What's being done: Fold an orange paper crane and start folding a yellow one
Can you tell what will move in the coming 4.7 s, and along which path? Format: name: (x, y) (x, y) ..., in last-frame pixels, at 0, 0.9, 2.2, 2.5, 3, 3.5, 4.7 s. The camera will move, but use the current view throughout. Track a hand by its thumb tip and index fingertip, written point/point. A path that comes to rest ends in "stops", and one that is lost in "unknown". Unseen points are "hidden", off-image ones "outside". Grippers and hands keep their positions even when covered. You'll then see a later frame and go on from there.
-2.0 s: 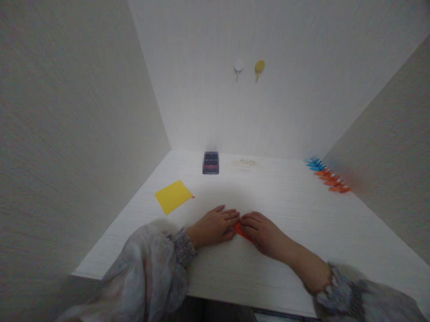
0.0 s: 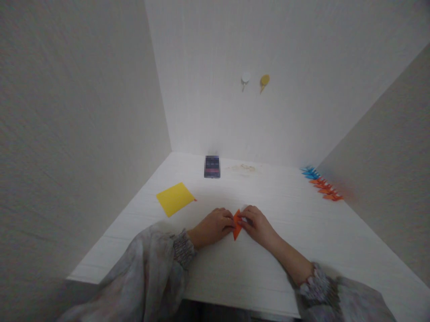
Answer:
left hand: (235, 229)/(238, 229) (232, 224)/(232, 222) (229, 231)/(236, 231) stops
right hand: (239, 221)/(237, 218) (240, 223)/(239, 225) (241, 228)/(234, 228) (241, 230)/(234, 229) (241, 230)/(231, 225) (242, 230)/(233, 228) (247, 231)/(235, 229)

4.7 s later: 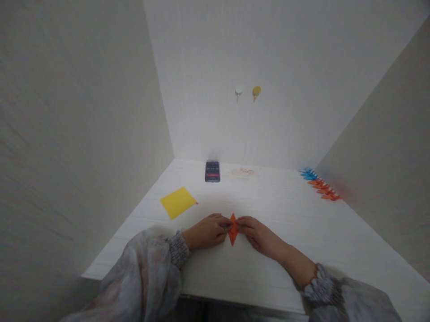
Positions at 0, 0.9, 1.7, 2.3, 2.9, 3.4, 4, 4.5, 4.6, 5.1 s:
orange paper crane: (233, 229) (235, 231) (232, 216) (232, 218) stops
left hand: (226, 234)/(235, 234) (236, 226)/(234, 225) (231, 210)/(228, 208) (232, 214)/(233, 212) (232, 213)/(233, 211) (235, 215)/(232, 213) (237, 220)/(232, 214) (234, 219)/(234, 213) stops
right hand: (246, 232)/(233, 231) (238, 224)/(235, 225) (236, 210)/(235, 209) (236, 217)/(234, 212) (237, 218)/(235, 217) (236, 220)/(234, 216) (235, 221)/(235, 216) (237, 219)/(236, 214) (238, 217)/(237, 213) (240, 215)/(239, 209)

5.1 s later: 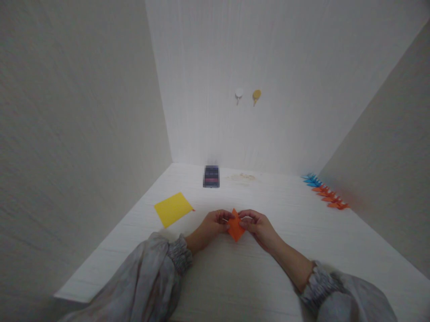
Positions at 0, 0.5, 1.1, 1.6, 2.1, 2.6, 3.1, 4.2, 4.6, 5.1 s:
left hand: (234, 230)/(235, 218) (230, 224)/(234, 219) (231, 220)/(233, 220) (237, 232)/(235, 219) (236, 229)/(233, 219) (235, 225)/(233, 219) (230, 220)/(231, 216) (230, 226)/(234, 218) (226, 225)/(234, 219) (234, 226)/(237, 221)
right hand: (241, 224)/(239, 217) (238, 236)/(236, 223) (237, 228)/(236, 227) (240, 221)/(239, 223) (240, 218)/(238, 221) (238, 223)/(236, 218) (238, 224)/(236, 215) (237, 224)/(239, 224) (237, 224)/(239, 224) (236, 223)/(236, 219)

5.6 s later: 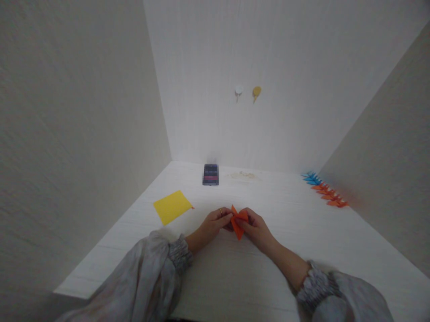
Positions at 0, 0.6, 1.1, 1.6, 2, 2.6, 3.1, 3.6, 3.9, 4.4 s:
left hand: (234, 216)/(236, 217) (237, 220)/(235, 220) (237, 220)/(233, 222) (235, 219)/(232, 222) (235, 219)/(233, 222) (236, 226)/(235, 216) stops

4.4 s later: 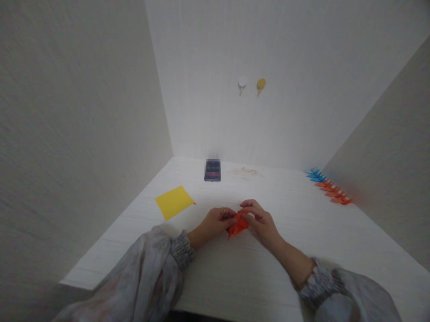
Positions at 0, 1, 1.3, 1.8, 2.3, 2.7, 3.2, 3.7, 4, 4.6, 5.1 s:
right hand: (243, 214)/(239, 215) (247, 208)/(241, 214) (242, 212)/(239, 216) (241, 214)/(239, 219) (244, 212)/(237, 216) (250, 206)/(242, 211) (243, 211)/(241, 218) (239, 216)/(240, 220) (240, 215)/(241, 221) (249, 206)/(242, 212) (243, 215)/(238, 217)

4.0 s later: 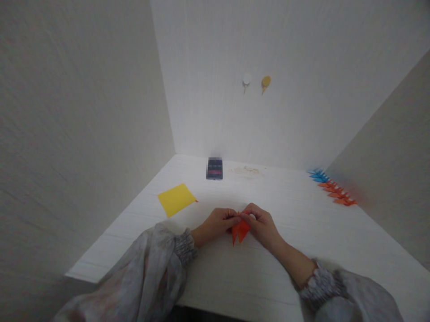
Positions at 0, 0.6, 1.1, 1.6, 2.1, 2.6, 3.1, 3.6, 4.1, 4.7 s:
left hand: (241, 219)/(240, 225) (241, 219)/(240, 225) (240, 219)/(240, 223) (240, 220)/(240, 224) (239, 221)/(239, 224) (239, 221)/(240, 223) (240, 221)/(240, 224) (241, 227)/(241, 219) stops
right hand: (242, 213)/(243, 220) (251, 205)/(244, 211) (245, 213)/(240, 215) (245, 212)/(241, 213) (248, 210)/(243, 212) (243, 213)/(244, 218) (246, 211)/(242, 216) (243, 214)/(244, 218) stops

